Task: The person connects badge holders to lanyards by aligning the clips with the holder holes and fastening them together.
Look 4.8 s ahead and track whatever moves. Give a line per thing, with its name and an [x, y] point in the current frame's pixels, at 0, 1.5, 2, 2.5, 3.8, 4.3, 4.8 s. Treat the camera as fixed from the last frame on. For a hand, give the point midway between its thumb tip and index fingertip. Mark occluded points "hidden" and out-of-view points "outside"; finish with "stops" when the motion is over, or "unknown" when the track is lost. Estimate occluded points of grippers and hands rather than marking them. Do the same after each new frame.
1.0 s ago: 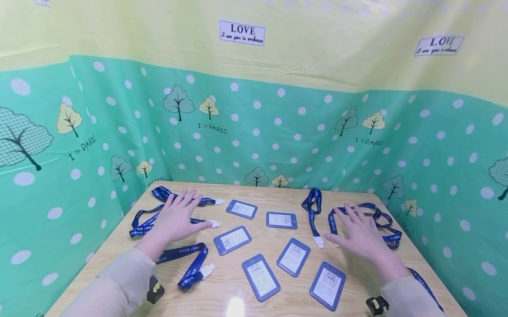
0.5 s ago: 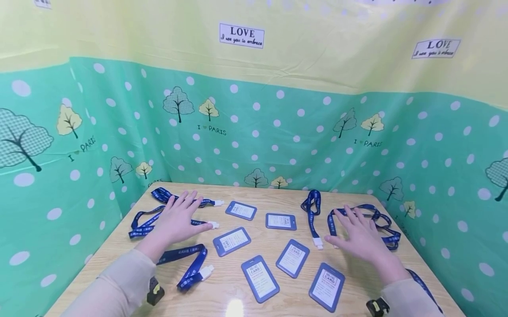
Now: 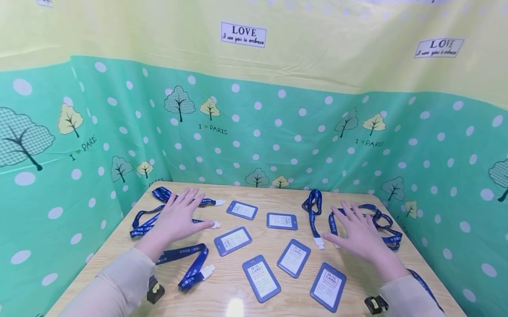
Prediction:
blue lanyard with white clip: [190, 251] [190, 251] [190, 251] [190, 251] [170, 254] stops
left hand: [204, 209] [226, 225] [228, 235] [227, 245] [207, 274] [204, 280] [204, 279]
right hand: [328, 221] [308, 218] [299, 222] [286, 228] [259, 243] [251, 249] [249, 250]

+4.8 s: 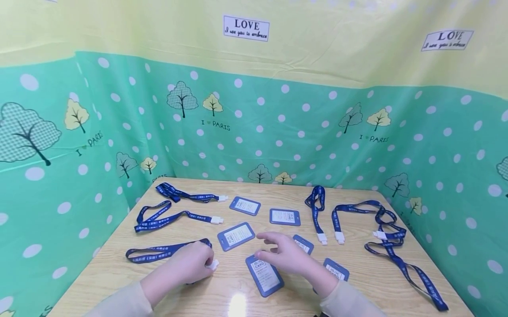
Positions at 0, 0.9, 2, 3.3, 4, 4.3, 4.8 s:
right hand: [252, 246] [258, 249] [267, 239] [260, 271] [258, 278] stops

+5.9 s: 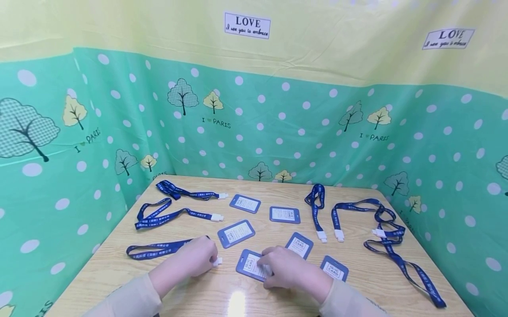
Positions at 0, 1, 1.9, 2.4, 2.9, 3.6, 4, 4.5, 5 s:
left hand: [211, 268] [210, 268] [215, 270] [215, 270] [219, 271] [225, 271] stops

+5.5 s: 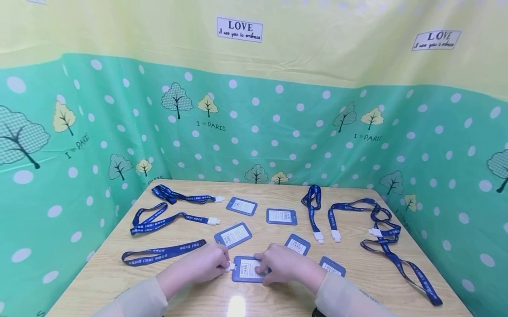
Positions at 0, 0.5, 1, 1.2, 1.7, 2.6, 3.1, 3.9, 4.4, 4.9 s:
blue lanyard with white clip: [178, 250] [177, 250] [177, 251] [177, 251] [177, 251] [177, 252] [177, 252] [176, 253] [191, 247] [191, 247]
left hand: [225, 274] [225, 274] [226, 273] [226, 273] [227, 274] [229, 273] [228, 275] [227, 275] [229, 261] [232, 237]
right hand: [254, 283] [254, 283] [254, 283] [254, 283] [254, 283] [253, 282] [253, 282] [253, 281] [254, 262] [255, 234]

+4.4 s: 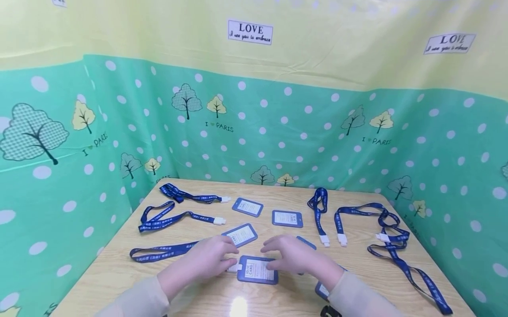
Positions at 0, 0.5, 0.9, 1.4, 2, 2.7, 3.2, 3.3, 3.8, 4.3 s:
left hand: [234, 261] [239, 238] [236, 225] [235, 210] [228, 200] [219, 200] [220, 207] [221, 209] [221, 217] [219, 224]
right hand: [260, 263] [262, 234] [262, 220] [260, 207] [258, 198] [253, 199] [252, 201] [252, 201] [252, 204] [252, 208]

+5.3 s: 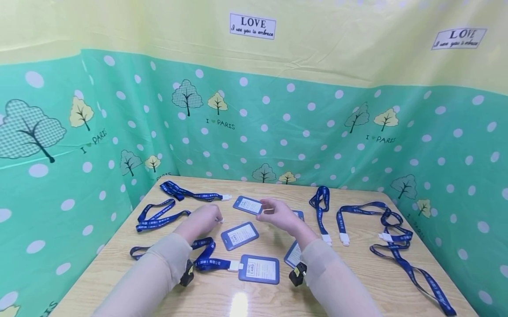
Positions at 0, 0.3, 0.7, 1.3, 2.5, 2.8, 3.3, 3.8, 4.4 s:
right hand: [255, 210] [252, 211] [248, 214] [244, 221] [245, 213] [241, 219] [239, 231] [236, 240] [236, 241]

